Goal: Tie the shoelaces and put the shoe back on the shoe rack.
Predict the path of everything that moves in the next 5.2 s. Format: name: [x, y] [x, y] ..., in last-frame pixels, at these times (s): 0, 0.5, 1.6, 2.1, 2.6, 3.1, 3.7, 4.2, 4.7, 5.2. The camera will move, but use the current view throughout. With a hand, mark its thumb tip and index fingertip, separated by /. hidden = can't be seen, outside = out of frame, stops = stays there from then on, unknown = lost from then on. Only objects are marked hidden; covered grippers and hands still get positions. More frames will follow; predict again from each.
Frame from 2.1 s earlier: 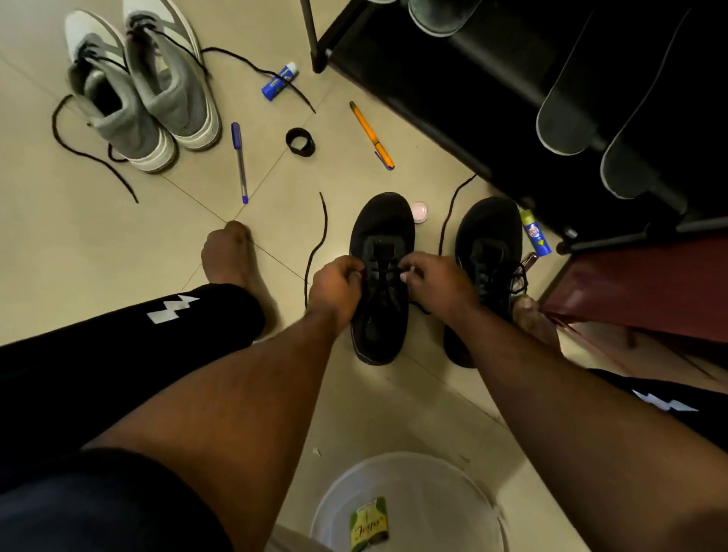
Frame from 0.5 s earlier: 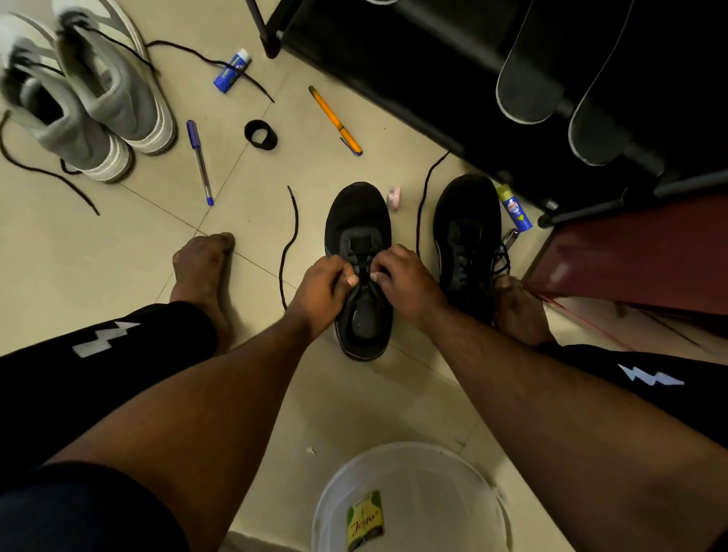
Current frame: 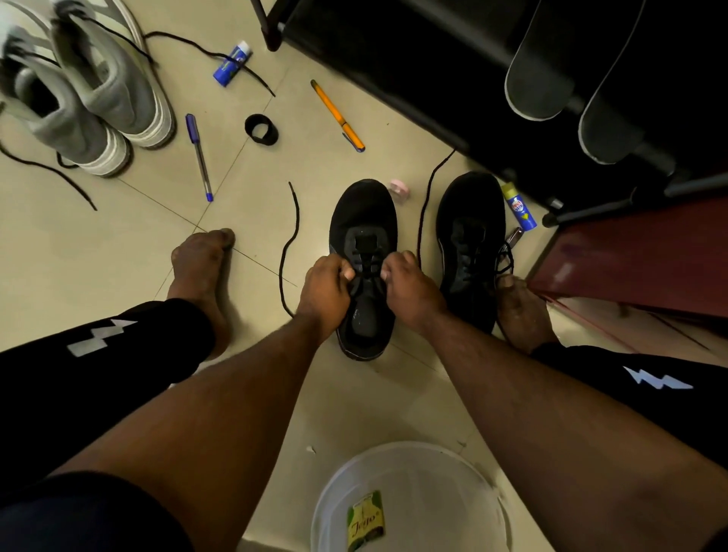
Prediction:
black sneaker: hidden [364, 271] [364, 455] [383, 366] [393, 350] [369, 300] [367, 271] [365, 274] stops

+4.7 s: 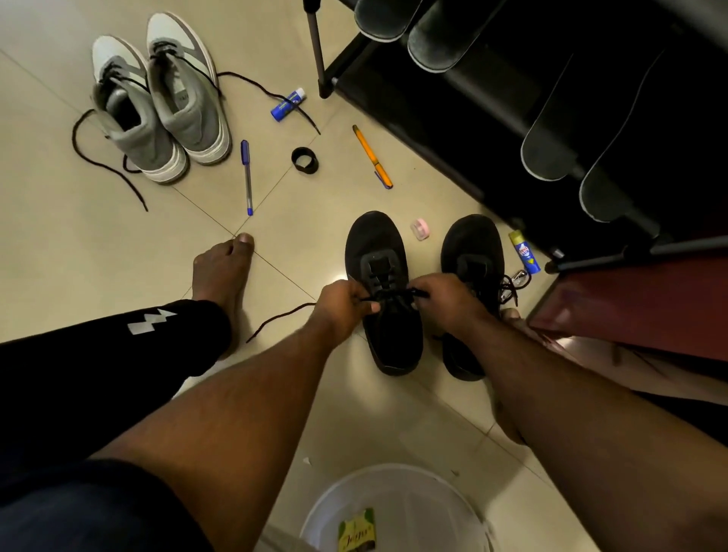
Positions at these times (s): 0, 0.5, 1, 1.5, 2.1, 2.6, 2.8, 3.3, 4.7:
black sneaker: [383, 293] [385, 292] [386, 287] [394, 289] [399, 292] [400, 293] [401, 293] [399, 291] [368, 300]
white and grey sneaker: [136, 110] [136, 110] [136, 110] [136, 110] [136, 110] [136, 110] [136, 110] [136, 110] [120, 105]
left hand: [377, 317]/[373, 314] [362, 255]/[380, 267] [351, 263]/[366, 269] [392, 282]/[397, 265] [387, 271]/[392, 278] [398, 252]/[389, 284] [409, 297]/[395, 303] [343, 296]/[344, 314] [173, 178]/[153, 146]
right hand: [420, 298]/[408, 296] [418, 270]/[415, 283] [405, 254]/[392, 265] [402, 300]/[396, 277] [403, 288]/[417, 284] [404, 298]/[417, 286] [400, 301]/[421, 289] [454, 281]/[466, 280] [204, 197]/[187, 149]

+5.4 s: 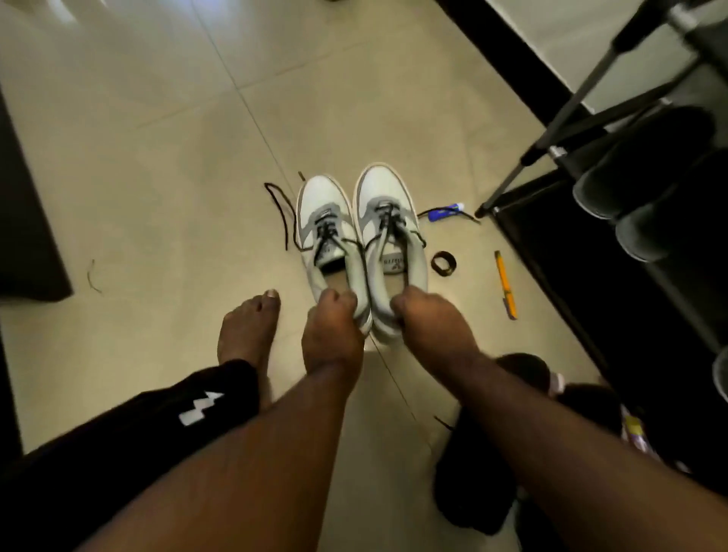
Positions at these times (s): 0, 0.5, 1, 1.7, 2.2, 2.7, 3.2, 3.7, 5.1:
white and grey sneaker: [390, 245] [400, 389] [400, 387] [417, 415] [411, 399] [415, 402] [418, 403] [428, 402] [424, 419]
white and grey sneaker: [331, 248] [333, 373] [329, 366] stops
left hand: [351, 314]/[355, 310] [341, 469]/[343, 457] [378, 411]/[386, 387] [403, 453]/[390, 448] [419, 392]/[427, 370] [415, 378]/[422, 361] [418, 384]/[423, 373] [411, 391]/[426, 375] [412, 435]/[411, 398]
right hand: [396, 318]/[396, 316] [411, 489]/[398, 480] [441, 409]/[430, 382] [547, 403]/[553, 406] [404, 442]/[399, 432] [418, 437]/[420, 441] [420, 442]/[421, 441] [435, 446]/[438, 452] [472, 465]/[467, 458]

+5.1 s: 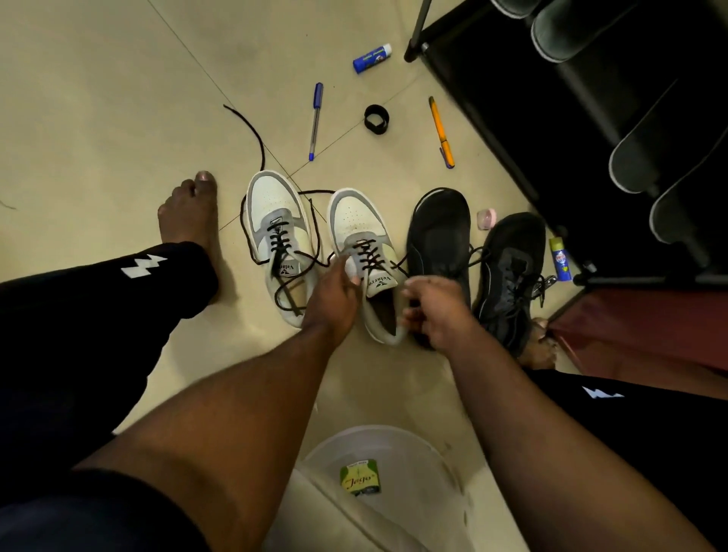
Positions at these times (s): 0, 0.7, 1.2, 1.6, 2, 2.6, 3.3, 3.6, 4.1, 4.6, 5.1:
white and grey sneaker: [367, 264] [369, 267] [395, 366] [396, 351] [408, 314] [413, 321] [374, 271] [371, 268] [372, 269] [369, 268] [366, 262]
left hand: [355, 274]/[351, 246] [341, 283]/[333, 288] [348, 265]/[397, 277] [426, 183]/[434, 219] [491, 201]/[488, 218] [486, 247]/[489, 201] [369, 274]/[353, 244] [346, 316]/[332, 277] [299, 224]/[277, 205] [341, 279]/[332, 276] [363, 291]/[369, 260]
right hand: [407, 285]/[403, 282] [413, 266]/[407, 263] [445, 303]/[421, 286] [493, 219]/[496, 210] [515, 166]/[526, 171] [506, 213]/[495, 204] [443, 267]/[417, 239] [415, 276]/[403, 235] [406, 274]/[386, 247] [415, 265]/[415, 265] [386, 292]/[379, 274]

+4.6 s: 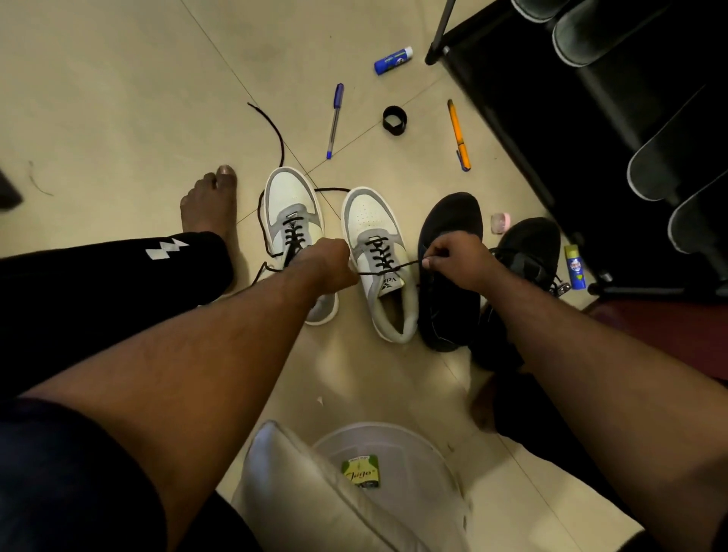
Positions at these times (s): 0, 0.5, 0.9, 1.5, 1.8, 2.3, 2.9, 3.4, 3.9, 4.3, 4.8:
left hand: [352, 273]/[344, 270] [373, 286]/[381, 256] [386, 306]/[380, 255] [374, 296]/[370, 250] [363, 283]/[362, 284] [389, 233]/[396, 247] [369, 247]/[381, 245] [382, 268]/[389, 249] [391, 250]/[390, 255] [390, 233]/[388, 241] [395, 235]/[388, 247]
right hand: [426, 263]/[426, 263] [395, 289]/[390, 270] [399, 288]/[401, 290] [418, 281]/[410, 266] [425, 283]/[418, 282] [417, 263]/[412, 263] [415, 264]/[406, 252] [404, 275]/[394, 254] [401, 264]/[410, 260] [404, 257]/[416, 256] [406, 262]/[420, 259]

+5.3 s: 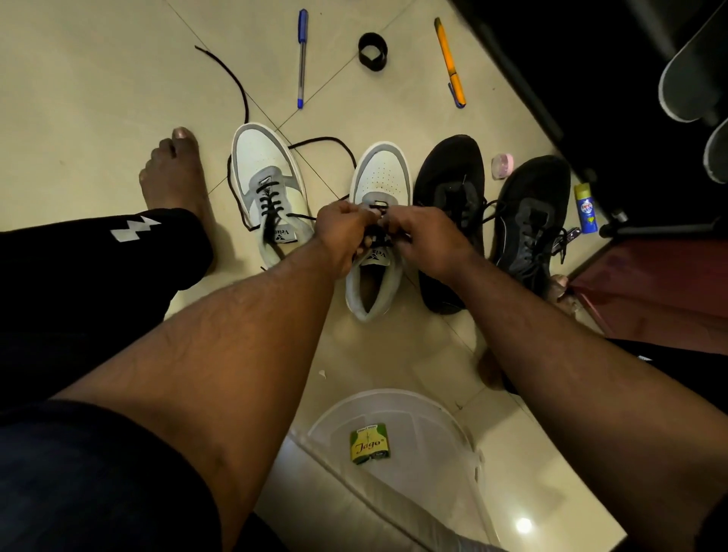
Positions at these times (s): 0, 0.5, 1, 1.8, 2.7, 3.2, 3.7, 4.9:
white and grey sneaker: [377, 231] [378, 238] [380, 233] [376, 221] [391, 183] [382, 181] stops
white and grey sneaker: [272, 199] [272, 199] [272, 199] [272, 199] [270, 200] [294, 206] [301, 215] [312, 201]
left hand: [371, 213]/[366, 211] [401, 215]/[390, 233] [359, 238]/[344, 244] [371, 225]/[368, 229] [329, 197]/[315, 152] [288, 223]/[280, 220] [283, 200]/[267, 186] unknown
right hand: [393, 234]/[387, 231] [393, 228]/[407, 222] [461, 219]/[452, 214] [394, 234]/[409, 216] [377, 173]/[374, 156] [327, 214]/[327, 215] [344, 227]/[348, 209] [311, 206]/[309, 213]

